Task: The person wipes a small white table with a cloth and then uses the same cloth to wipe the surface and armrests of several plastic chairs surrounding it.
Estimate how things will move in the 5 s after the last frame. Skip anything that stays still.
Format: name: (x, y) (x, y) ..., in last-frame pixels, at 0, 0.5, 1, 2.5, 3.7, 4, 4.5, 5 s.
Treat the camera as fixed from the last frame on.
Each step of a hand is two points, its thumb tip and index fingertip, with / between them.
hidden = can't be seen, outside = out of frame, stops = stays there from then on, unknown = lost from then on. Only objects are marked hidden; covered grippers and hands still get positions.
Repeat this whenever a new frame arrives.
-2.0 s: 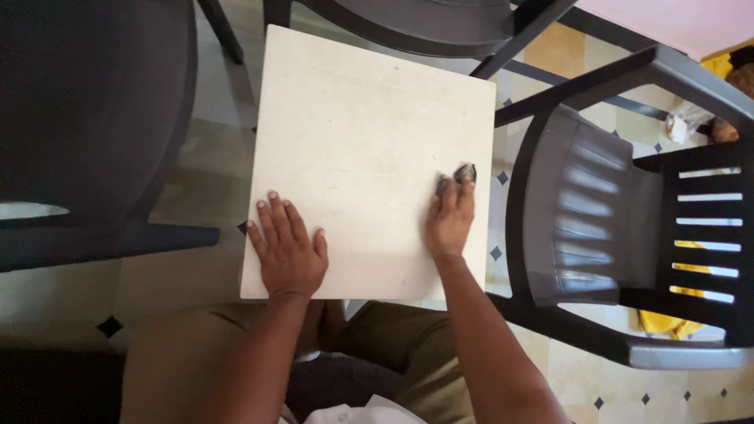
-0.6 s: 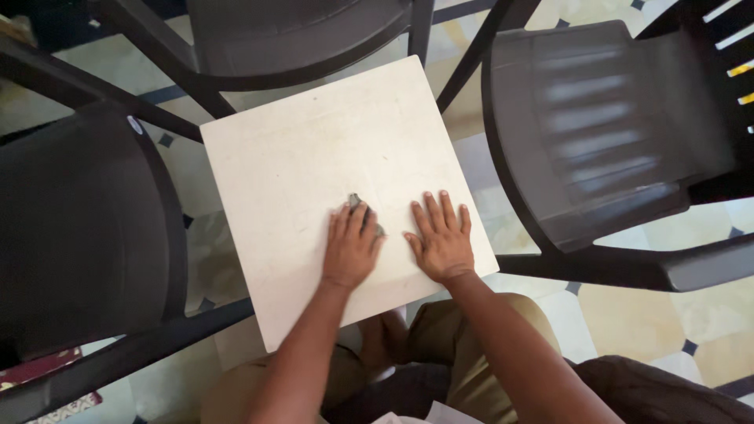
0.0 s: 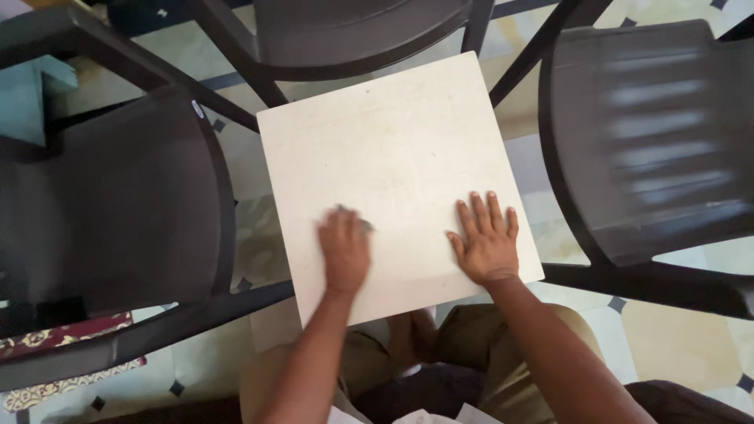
small grey-green cloth: (350, 223) (389, 219) (377, 172) (323, 188) (348, 120) (387, 93) (375, 99) (291, 121)
left hand: (367, 233)/(352, 213) (398, 230)/(394, 214) (393, 182)/(380, 163) (347, 198)/(331, 180) (367, 130)/(354, 112) (403, 103)/(394, 86) (390, 107)/(383, 92) (312, 124)/(299, 112)
right hand: (451, 234)/(461, 201) (450, 236)/(459, 203) (449, 235)/(459, 202) (431, 217)/(439, 180) (421, 186)/(425, 152) stops

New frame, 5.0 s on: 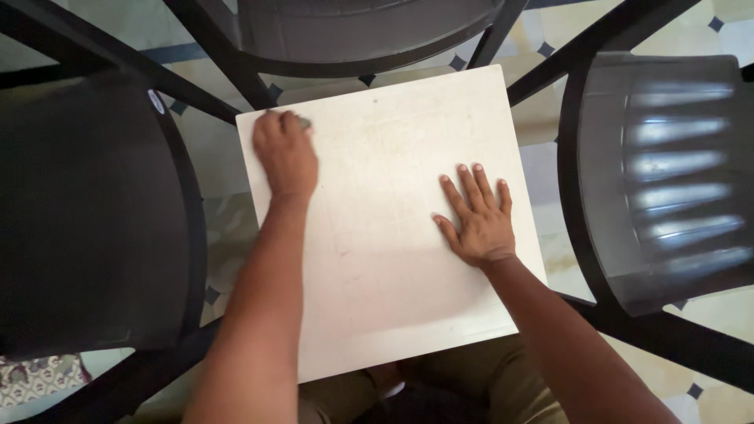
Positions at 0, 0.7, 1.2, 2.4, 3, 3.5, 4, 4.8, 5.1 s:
small grey-green cloth: (286, 125) (279, 139) (302, 242) (407, 105) (377, 166) (420, 206) (402, 191) (479, 172) (486, 229)
left hand: (311, 130)/(297, 115) (303, 149)/(288, 131) (322, 247)/(309, 226) (420, 119)/(414, 98) (383, 176)/(383, 159) (349, 242)/(329, 214) (353, 243)/(335, 216) stops
right hand: (438, 216)/(445, 177) (440, 215)/(448, 176) (438, 216)/(446, 177) (438, 216)/(446, 176) (438, 213)/(449, 172) (425, 238)/(452, 175) (396, 216)/(390, 177) (460, 190)/(466, 166) (467, 244)/(473, 218)

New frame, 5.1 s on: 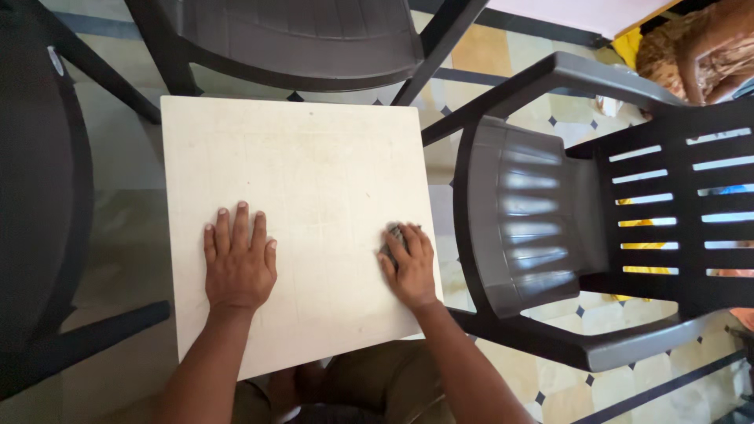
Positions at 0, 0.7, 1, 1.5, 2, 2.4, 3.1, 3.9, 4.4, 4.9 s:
small grey-green cloth: (397, 241) (403, 134) (415, 245) (343, 219) (300, 167) (397, 205) (407, 255) (434, 287) (285, 333) (308, 273)
left hand: (274, 243)/(259, 215) (272, 242)/(259, 215) (274, 242)/(261, 214) (274, 243)/(261, 216) (273, 242)/(261, 216) (273, 241)/(261, 214) (277, 244)/(263, 214) (271, 370)/(236, 294) (274, 375)/(240, 296) (278, 379)/(242, 299)
right hand: (381, 253)/(388, 230) (385, 145)/(397, 122) (400, 256)/(411, 230) (342, 242)/(333, 224) (289, 187)/(292, 161) (376, 218)/(387, 194) (390, 270)/(400, 247) (414, 305)/(422, 278) (292, 363)/(273, 338) (295, 294)/(290, 269)

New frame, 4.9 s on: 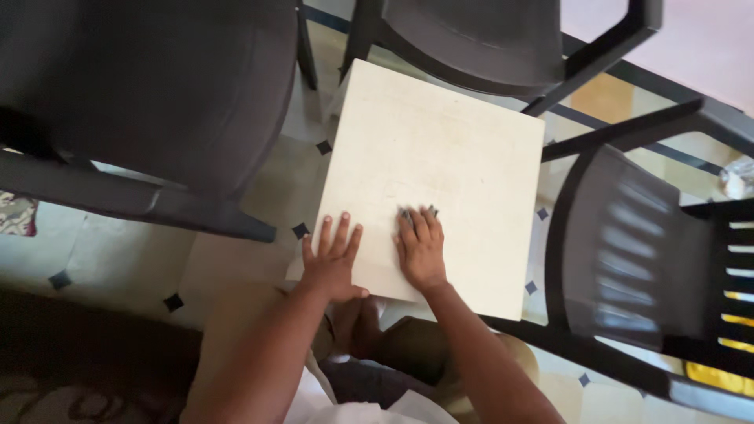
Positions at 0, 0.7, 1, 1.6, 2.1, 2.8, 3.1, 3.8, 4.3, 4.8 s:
small grey-green cloth: (416, 221) (329, 122) (365, 65) (516, 134) (382, 122) (469, 240) (416, 240) (436, 250) (368, 225) (422, 273)
left hand: (365, 298)/(357, 225) (366, 298)/(359, 230) (366, 297)/(359, 230) (365, 297)/(358, 228) (365, 297)/(357, 228) (365, 297)/(358, 223) (363, 298)/(357, 225) (435, 275)/(431, 227) (395, 247)/(394, 231) (430, 300)/(435, 286)
right hand: (398, 236)/(401, 214) (329, 139)/(315, 121) (361, 85)/(359, 62) (507, 143)/(512, 127) (378, 140)/(376, 118) (460, 255)/(466, 235) (412, 263)/(412, 237) (470, 264)/(488, 245) stops

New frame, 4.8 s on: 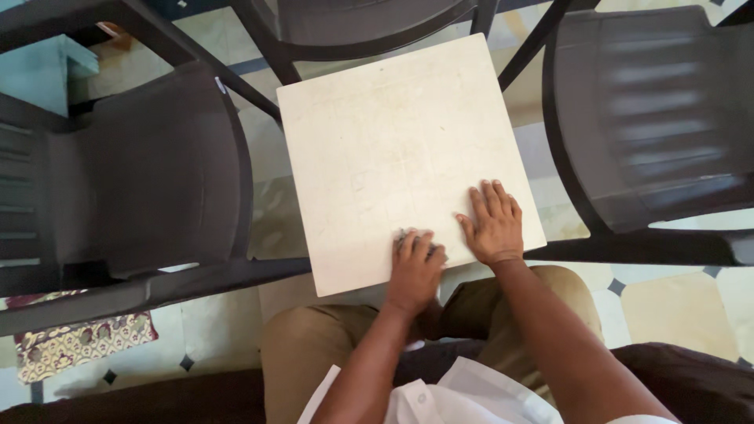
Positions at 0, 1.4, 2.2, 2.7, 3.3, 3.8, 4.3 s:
small grey-green cloth: (416, 246) (320, 265) (403, 217) (396, 237) (396, 219) (398, 214) (393, 213)
left hand: (436, 268)/(434, 253) (338, 271)/(328, 254) (415, 230)/(413, 214) (419, 250)/(416, 240) (411, 235)/(414, 229) (413, 229)/(417, 224) (411, 227)/(414, 222)

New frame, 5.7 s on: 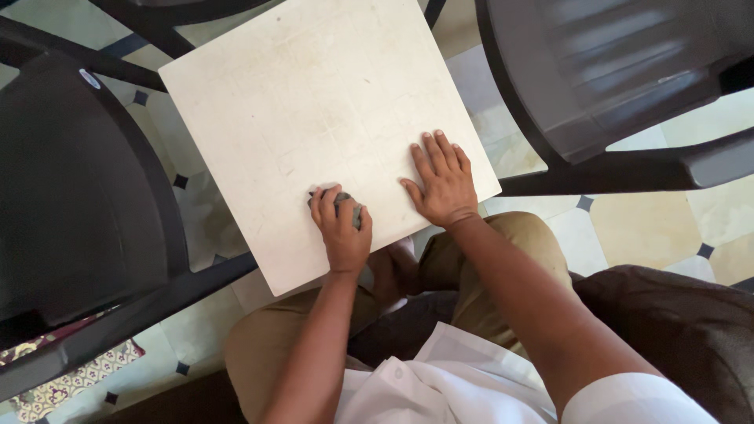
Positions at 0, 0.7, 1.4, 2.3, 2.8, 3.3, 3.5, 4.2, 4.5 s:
small grey-green cloth: (339, 206) (334, 193) (337, 198) (347, 202) (327, 186) (361, 124) (362, 177) (444, 140) (432, 112)
left hand: (362, 209)/(354, 202) (357, 197)/(348, 190) (360, 201)/(349, 192) (295, 213)/(273, 198) stops
right hand: (404, 180)/(416, 145) (404, 179)/(416, 144) (404, 179)/(416, 144) (396, 187)/(408, 144) (326, 197)/(309, 187) (357, 136)/(346, 112) (362, 190)/(348, 168) (438, 153)/(433, 132) (425, 125)/(421, 104)

